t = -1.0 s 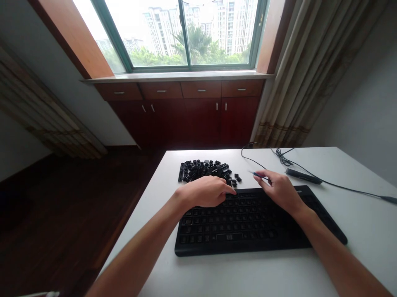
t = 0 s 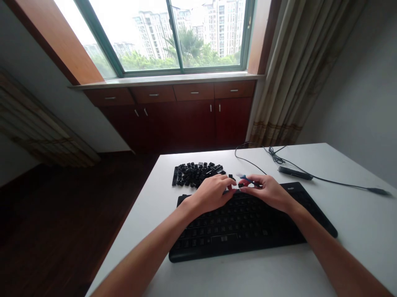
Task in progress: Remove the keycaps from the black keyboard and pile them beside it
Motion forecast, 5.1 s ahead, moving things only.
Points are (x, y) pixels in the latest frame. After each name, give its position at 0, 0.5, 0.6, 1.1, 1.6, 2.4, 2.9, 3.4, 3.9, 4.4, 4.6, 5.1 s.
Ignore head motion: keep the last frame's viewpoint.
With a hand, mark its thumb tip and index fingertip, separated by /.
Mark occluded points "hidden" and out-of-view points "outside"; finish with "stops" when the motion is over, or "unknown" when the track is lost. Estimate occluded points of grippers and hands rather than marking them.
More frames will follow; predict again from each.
small blue brush with white bristles: (251, 181) (248, 186) (248, 188) (249, 193) (248, 190) (251, 185) (245, 182) stops
left hand: (235, 190)/(237, 188) (239, 193)/(239, 188) (238, 193)/(239, 187) (232, 191)/(238, 190) (234, 191)/(237, 190) (240, 197)/(246, 195) (239, 196)/(245, 195) (238, 193)/(243, 192) stops
right hand: (242, 189)/(239, 184) (244, 192)/(240, 191) (244, 194)/(240, 192) (245, 195)/(237, 191) (243, 194)/(241, 196) (247, 186)/(242, 183) (245, 197)/(243, 192) (244, 193)/(240, 189) (245, 193)/(242, 193) (245, 195)/(242, 197) (246, 195)/(242, 199) (246, 193)/(243, 195)

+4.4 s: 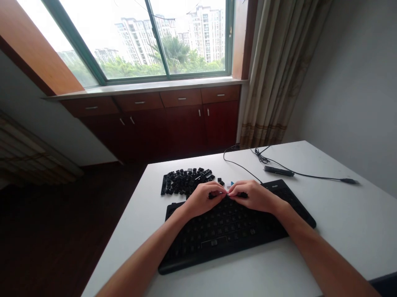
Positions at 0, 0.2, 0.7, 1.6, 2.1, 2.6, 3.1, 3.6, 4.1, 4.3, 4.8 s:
left hand: (225, 196)/(228, 195) (225, 196)/(228, 195) (224, 195)/(228, 194) (221, 192)/(226, 189) (174, 190)/(178, 187) (168, 182)/(172, 179) (154, 180)/(160, 177) (172, 189)/(176, 185) (171, 187)/(175, 183) stops
right hand: (232, 198)/(229, 200) (233, 198)/(229, 202) (233, 196)/(230, 198) (230, 193)/(228, 195) (224, 202)/(227, 203) (225, 198)/(228, 197) (182, 177)/(183, 174) (182, 182)/(184, 179) (183, 182)/(184, 177) (181, 181)/(183, 177) (196, 170)/(198, 166)

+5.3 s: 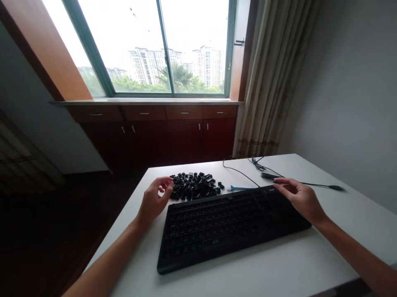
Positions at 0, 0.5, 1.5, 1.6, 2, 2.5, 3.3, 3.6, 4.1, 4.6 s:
black keyboard: (236, 223) (235, 222) (223, 217) stops
left hand: (172, 184)/(172, 181) (173, 215)/(170, 206) (236, 241)/(241, 232) (267, 245)/(263, 238) (268, 237)/(267, 237) (268, 234)/(260, 225) (267, 234)/(263, 220) (266, 234)/(264, 215) (263, 228)/(263, 214) (262, 207)/(264, 207)
right hand: (277, 186)/(276, 181) (278, 197)/(277, 192) (258, 189)/(255, 184) (255, 190)/(252, 187) (259, 198)/(254, 195) (259, 201)/(253, 194) (259, 202)/(256, 199) (265, 211)/(262, 207) (266, 201)/(259, 198) (264, 197)/(259, 195)

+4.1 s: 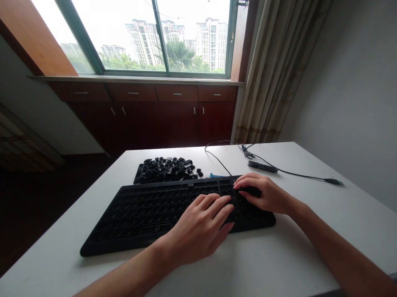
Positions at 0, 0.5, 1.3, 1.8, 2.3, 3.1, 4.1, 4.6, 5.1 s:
left hand: (231, 226)/(235, 209) (236, 201)/(240, 200) (240, 218)/(245, 218) (242, 210)/(250, 214) (242, 207)/(249, 211) (245, 217)/(251, 207) stops
right hand: (244, 194)/(235, 190) (242, 190)/(237, 188) (241, 191)/(237, 187) (240, 191)/(238, 188) (241, 191)/(238, 189) (269, 209)/(258, 203) (267, 210)/(255, 205) (267, 211)/(257, 207) (263, 212)/(257, 205)

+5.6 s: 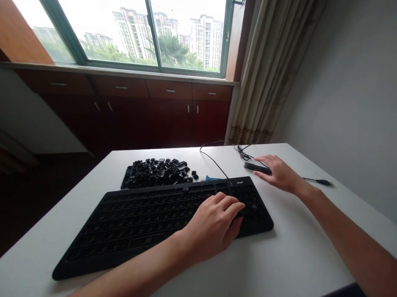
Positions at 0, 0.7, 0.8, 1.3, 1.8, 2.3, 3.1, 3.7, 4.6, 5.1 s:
black bar-shaped hand tool: (258, 168) (264, 157) (264, 158) (262, 158) (271, 165) (270, 184) (274, 192) (271, 178) (265, 196) (265, 197)
left hand: (241, 220)/(247, 209) (242, 211)/(244, 208) (241, 210)/(242, 207) (242, 214)/(245, 215) (242, 213)/(245, 216) (234, 217)/(236, 197) (226, 202)/(230, 195) (251, 230)/(255, 208) (248, 229)/(252, 216) (249, 230)/(251, 215)
right hand: (256, 173)/(254, 162) (261, 159)/(260, 150) (261, 159)/(260, 149) (258, 161)/(257, 152) (272, 149)/(270, 157) (258, 168)/(272, 194) (252, 178)/(265, 205) (253, 183)/(269, 192) (259, 220)/(255, 209) (258, 216)/(257, 208)

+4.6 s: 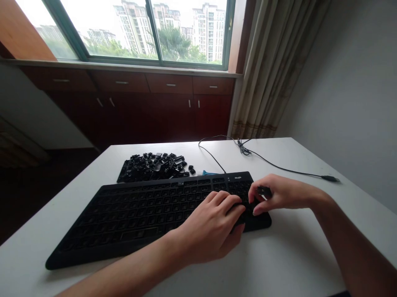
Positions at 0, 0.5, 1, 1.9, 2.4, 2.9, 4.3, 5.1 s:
black keyboard: (168, 212) (168, 212) (168, 212) (168, 212) (168, 212) (168, 212) (168, 212) (190, 217)
black bar-shaped hand tool: (262, 192) (263, 193) (264, 195) (265, 186) (264, 186) (265, 186) (272, 179) (257, 175)
left hand: (243, 227)/(248, 212) (244, 227)/(247, 212) (244, 227)/(247, 212) (240, 225)/(228, 232) (240, 235)/(227, 236) (159, 192)/(159, 177) (137, 173)/(114, 188) (137, 175)/(118, 192)
right hand: (255, 217)/(252, 205) (255, 213)/(254, 205) (254, 213)/(254, 205) (242, 181)/(264, 202) (242, 181)/(261, 203) (246, 179)/(260, 203) (251, 172)/(265, 191) (244, 174)/(253, 180)

